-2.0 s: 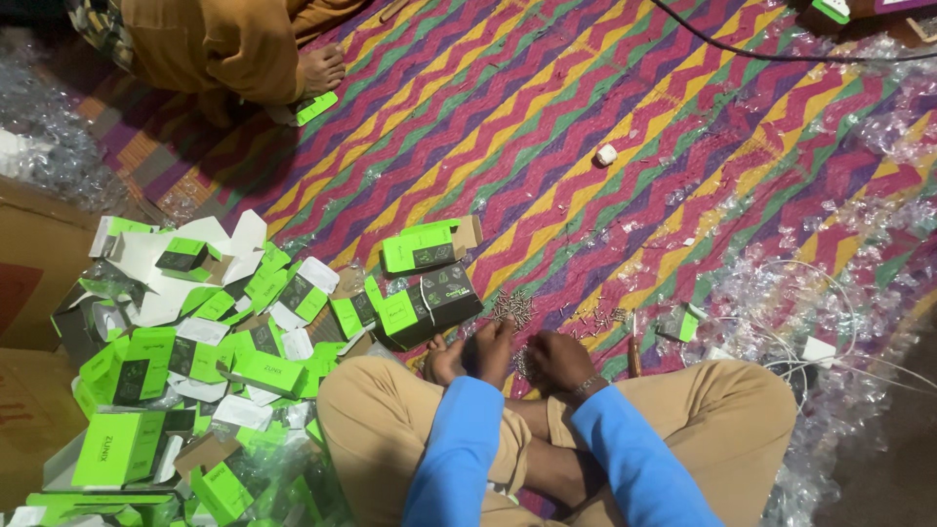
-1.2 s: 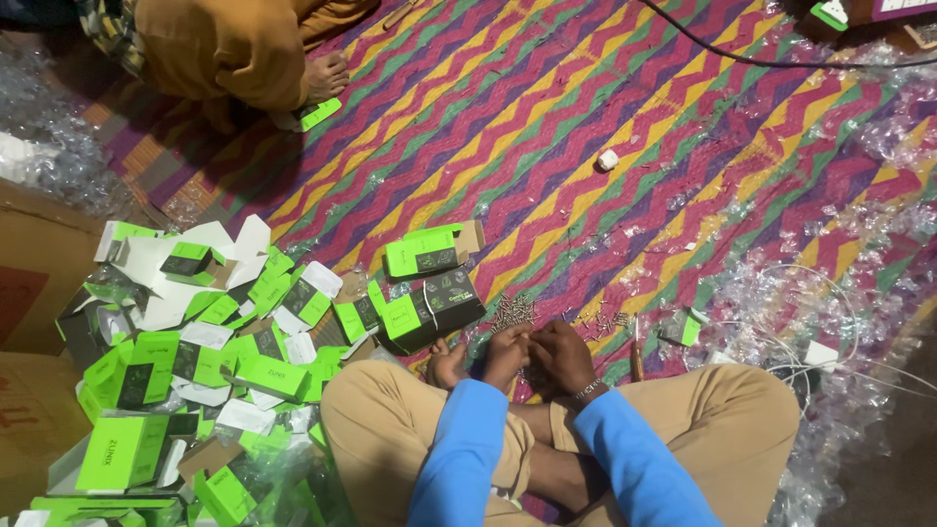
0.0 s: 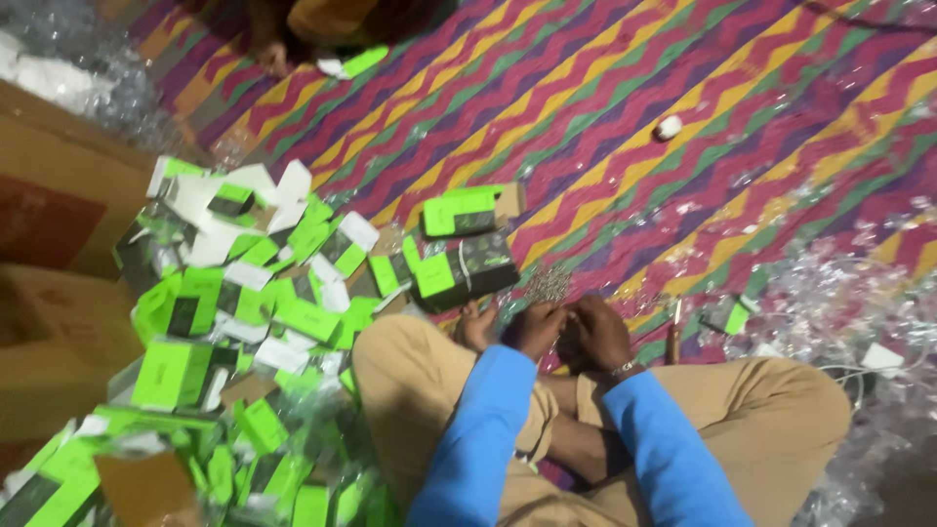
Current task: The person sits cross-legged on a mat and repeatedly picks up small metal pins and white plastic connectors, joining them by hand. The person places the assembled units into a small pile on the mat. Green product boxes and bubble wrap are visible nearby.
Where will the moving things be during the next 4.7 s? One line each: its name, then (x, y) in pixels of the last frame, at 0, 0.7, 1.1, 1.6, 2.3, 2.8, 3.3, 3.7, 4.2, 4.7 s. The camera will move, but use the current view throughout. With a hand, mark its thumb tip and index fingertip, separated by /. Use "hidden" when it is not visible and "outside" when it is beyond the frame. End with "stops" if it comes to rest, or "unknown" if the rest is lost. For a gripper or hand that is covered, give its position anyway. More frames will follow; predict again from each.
left hand: (568, 305)/(571, 315) (570, 326)/(568, 333) (568, 326)/(567, 332) (549, 291)/(552, 312) (558, 289)/(552, 301) (555, 275)/(563, 290) (583, 293)/(601, 297) (579, 292)/(587, 294) stops
right hand: (572, 314)/(570, 306) (577, 325)/(576, 321) (577, 329)/(574, 323) (616, 332)/(618, 309) (605, 308)/(610, 302) (617, 304)/(630, 299) (576, 317)/(578, 312) (577, 316)/(577, 307) (578, 306)/(577, 298) (584, 291)/(580, 291)

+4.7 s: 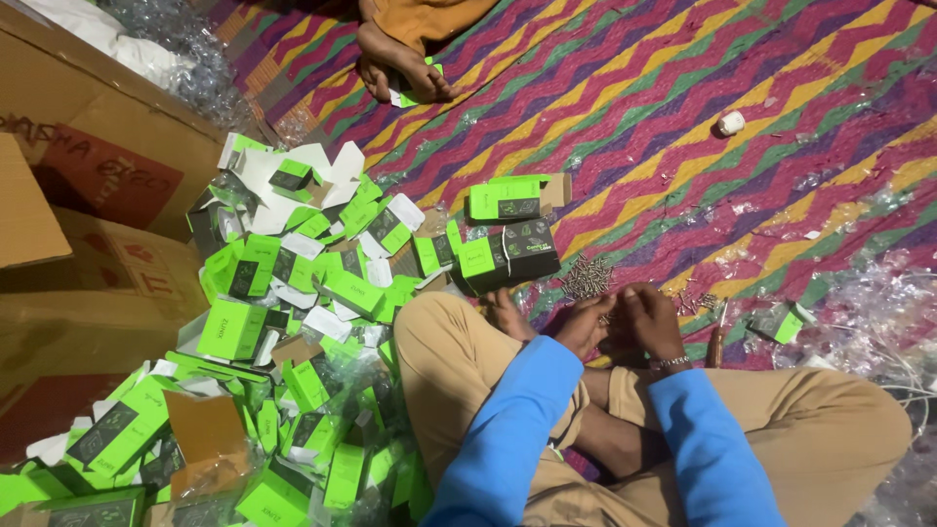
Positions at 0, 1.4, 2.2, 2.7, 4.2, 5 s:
small metal pin: (616, 297) (599, 311) (598, 311) (596, 306) (605, 300) (608, 318)
left hand: (616, 290)/(625, 290) (603, 311)/(602, 313) (590, 294)/(588, 314) (590, 273)/(603, 282) (611, 292)/(621, 298) (609, 305)/(606, 307)
right hand: (624, 287)/(621, 287) (606, 306)/(610, 312) (601, 319)/(606, 317) (603, 314)/(608, 309) (610, 307)/(606, 296) (613, 316)/(615, 312)

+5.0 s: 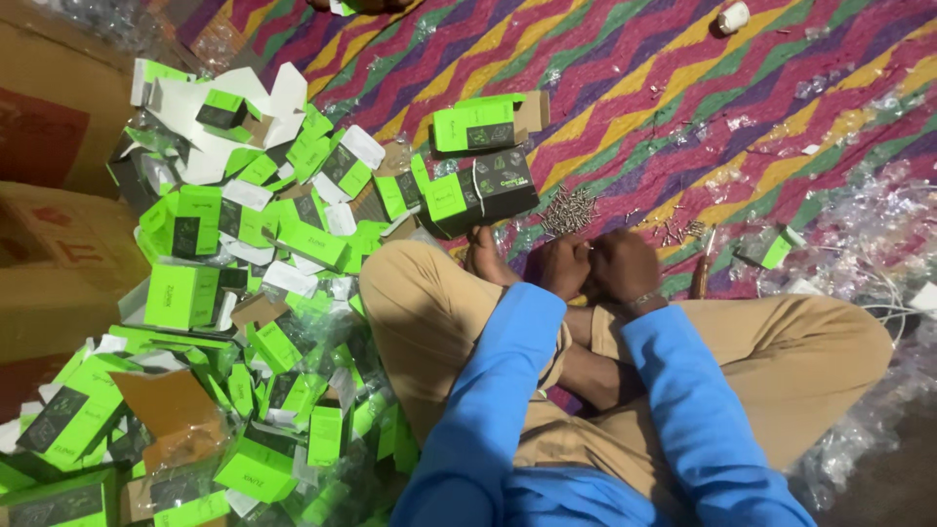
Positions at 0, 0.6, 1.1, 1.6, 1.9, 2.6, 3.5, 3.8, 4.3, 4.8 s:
left hand: (591, 235)/(588, 237) (580, 247)/(579, 248) (582, 251)/(579, 252) (555, 223)/(573, 228) (576, 236)/(590, 218) (578, 233)/(593, 230) (586, 252)/(586, 256) stops
right hand: (595, 247)/(598, 242) (591, 253)/(590, 251) (597, 255)/(594, 253) (603, 245)/(602, 235) (581, 256)/(587, 245) (589, 246)/(594, 243) (595, 254)/(595, 248) (608, 258)/(600, 250) (603, 256)/(601, 251) (616, 257)/(606, 250)

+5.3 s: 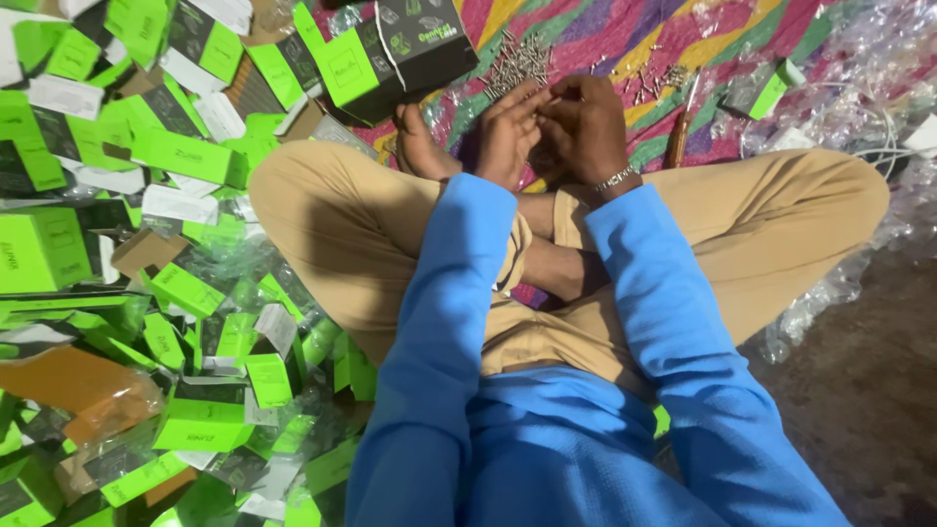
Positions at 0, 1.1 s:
left hand: (528, 96)/(540, 73) (550, 81)/(562, 91)
right hand: (542, 123)/(544, 106) (550, 93)/(546, 86)

